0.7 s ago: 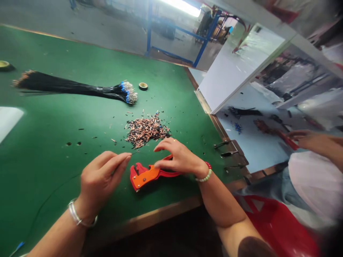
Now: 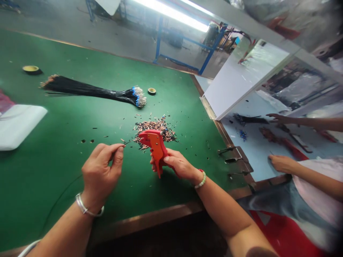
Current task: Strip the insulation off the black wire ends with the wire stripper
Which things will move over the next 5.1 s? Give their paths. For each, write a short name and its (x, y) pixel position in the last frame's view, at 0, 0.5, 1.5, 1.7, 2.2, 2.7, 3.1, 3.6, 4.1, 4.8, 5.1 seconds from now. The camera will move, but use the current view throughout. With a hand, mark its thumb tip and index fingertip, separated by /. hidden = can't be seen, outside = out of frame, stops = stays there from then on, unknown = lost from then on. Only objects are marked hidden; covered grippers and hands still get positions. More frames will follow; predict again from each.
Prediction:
red and orange wire stripper: (157, 151) (157, 154) (157, 157) (157, 156) (159, 153) (156, 171) stops
black wire with blue terminal: (65, 190) (66, 195) (66, 196) (68, 193) (70, 188) (65, 177) (88, 173) (88, 176) (89, 178) (64, 182) (63, 183)
left hand: (121, 152)/(123, 147) (127, 156)/(131, 151) (131, 157)/(133, 158) (130, 156)/(133, 158) (128, 156)/(131, 150) (124, 155)/(129, 149) (145, 166)/(149, 162) (148, 167)/(152, 164) (144, 167)/(149, 165) (130, 152)/(133, 149) (127, 149)/(130, 148)
right hand: (164, 158)/(155, 157) (159, 170)/(150, 162) (158, 172)/(155, 170) (157, 169)/(156, 169) (166, 162)/(151, 165) (163, 177)/(158, 164) (155, 164)/(154, 163) (159, 161)/(162, 166) (167, 151)/(171, 158) (161, 183)/(158, 154) (166, 172)/(163, 163)

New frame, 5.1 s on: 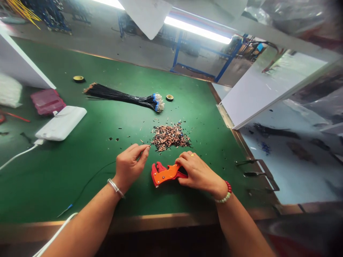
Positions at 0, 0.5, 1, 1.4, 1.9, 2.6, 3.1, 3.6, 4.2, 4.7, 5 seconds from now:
red and orange wire stripper: (170, 173) (198, 140) (193, 143) (182, 150) (177, 153) (176, 153) (170, 155) (165, 155) (166, 156) (172, 150) (174, 155)
black wire with blue terminal: (98, 172) (108, 152) (121, 142) (116, 138) (119, 136) (120, 140) (118, 147) (117, 150) (116, 151) (117, 149) (117, 142)
left hand: (148, 150)/(150, 149) (146, 156)/(146, 159) (155, 150)/(157, 149) (148, 147)/(152, 144) (146, 147)/(149, 143) (149, 153)/(152, 148) (153, 160)/(157, 155) (158, 165)/(159, 164) (158, 165)/(160, 164) (156, 160)/(158, 157) (148, 150)/(152, 146)
right hand: (180, 177)/(177, 167) (198, 150)/(185, 145) (191, 156)/(182, 148) (180, 166)/(173, 155) (182, 161)/(168, 161) (180, 163)/(168, 160) (173, 169)/(163, 160) (170, 170)/(161, 161) (167, 167)/(164, 167) (175, 159)/(169, 158) (179, 167)/(167, 163)

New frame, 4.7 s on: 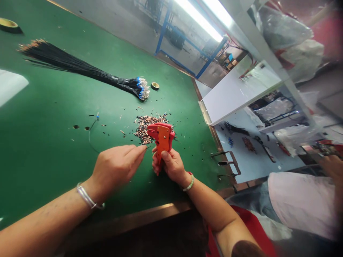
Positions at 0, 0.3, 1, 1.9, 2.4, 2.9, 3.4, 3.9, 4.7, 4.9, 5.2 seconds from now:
red and orange wire stripper: (163, 143) (167, 149) (164, 154) (167, 151) (167, 150) (165, 153) (164, 152) (165, 151) (167, 159) (155, 178) (164, 167)
black wire with blue terminal: (89, 141) (91, 131) (100, 131) (105, 128) (97, 126) (91, 126) (92, 128) (87, 130) (66, 165) (67, 166) (76, 163)
left hand: (143, 153)/(145, 150) (134, 142)/(139, 138) (139, 148)/(143, 146) (138, 146)/(142, 144) (134, 144)/(139, 141) (135, 148)/(143, 145) (136, 149)/(141, 147) (136, 150)/(141, 147) (132, 143)/(137, 138) (133, 145)/(138, 139) (137, 151)/(143, 146)
right hand: (164, 152)/(156, 151) (169, 161)/(155, 157) (167, 161)/(151, 165) (161, 160)/(157, 162) (174, 155)/(157, 160) (170, 156)/(154, 165) (165, 158)/(156, 164) (164, 159)/(155, 163) (167, 180)/(158, 163) (163, 180)/(155, 167) (162, 167)/(161, 148)

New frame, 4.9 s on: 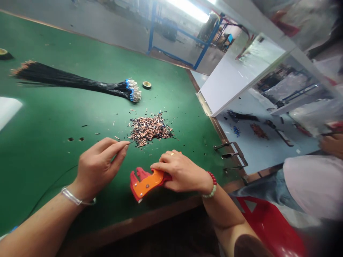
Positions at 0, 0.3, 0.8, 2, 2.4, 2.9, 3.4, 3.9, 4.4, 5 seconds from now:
red and orange wire stripper: (152, 181) (158, 169) (158, 169) (158, 169) (160, 167) (159, 144) (146, 149) (141, 153) (143, 153) (159, 140)
black wire with blue terminal: (56, 181) (65, 176) (77, 178) (73, 177) (59, 183) (59, 184) (62, 186) (58, 187) (58, 187) (66, 184)
left hand: (125, 150)/(129, 143) (130, 156)/(136, 150) (140, 166)/(146, 161) (132, 155)/(135, 151) (124, 147)/(127, 142) (126, 149)/(129, 146) (134, 156)/(136, 153) (136, 160)/(138, 157) (136, 160)/(137, 160) (135, 156)/(138, 151)
right hand: (161, 181)/(152, 169) (157, 169)/(155, 149) (154, 158)/(154, 157) (171, 142)/(172, 143) (169, 168)/(164, 159) (164, 160)/(152, 152) (151, 167)/(146, 157) (149, 169)/(143, 160) (147, 167)/(146, 162) (163, 150)/(154, 145)

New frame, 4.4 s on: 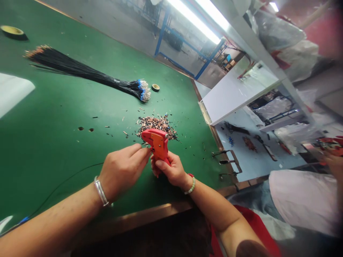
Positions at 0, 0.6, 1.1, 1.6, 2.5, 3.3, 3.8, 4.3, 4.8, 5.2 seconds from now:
red and orange wire stripper: (160, 148) (176, 138) (183, 146) (176, 149) (173, 153) (173, 155) (172, 155) (174, 152) stops
black wire with blue terminal: (75, 173) (80, 171) (84, 162) (83, 167) (85, 167) (84, 169) (84, 169) (86, 170) (86, 169) (85, 161)
left hand: (148, 155)/(147, 156) (146, 152)/(147, 148) (140, 150)/(146, 146) (135, 143)/(140, 140) (142, 148)/(146, 147) (144, 150)/(147, 150) (144, 151)/(147, 152) (142, 149)/(145, 148) (140, 147)/(143, 144) (139, 149)/(145, 144)
right hand: (157, 163)/(153, 159) (173, 149)/(162, 144) (170, 163)/(163, 160) (172, 156)/(158, 161) (171, 161)/(156, 166) (171, 163)/(155, 168) (166, 168)/(159, 172) (165, 166)/(165, 169) (179, 154)/(158, 162) (178, 158)/(156, 162)

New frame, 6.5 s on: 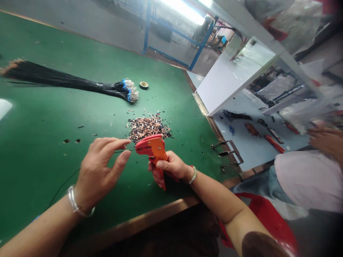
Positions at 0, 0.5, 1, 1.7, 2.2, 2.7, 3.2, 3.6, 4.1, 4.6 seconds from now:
red and orange wire stripper: (158, 153) (157, 153) (158, 153) (140, 197) (155, 165) (161, 147) (156, 158) (158, 157) (158, 156) (155, 153)
black wire with blue terminal: (65, 181) (67, 181) (68, 182) (61, 178) (65, 177) (59, 180) (59, 184) (59, 196) (61, 195) (67, 188)
left hand: (127, 153)/(131, 144) (129, 156)/(133, 152) (129, 156)/(132, 154) (120, 145)/(121, 143) (125, 147)/(125, 144) (122, 152)/(126, 146) (126, 156)/(130, 152) (128, 156)/(131, 154) (128, 156)/(130, 156) (129, 155)/(131, 153)
right hand: (158, 165)/(151, 170) (157, 165)/(152, 169) (157, 165)/(152, 170) (145, 207)/(139, 183) (160, 173)/(156, 156) (167, 166)/(149, 150) (160, 172)/(142, 166) (161, 169)/(144, 167) (157, 170)/(149, 171) (156, 167)/(147, 166)

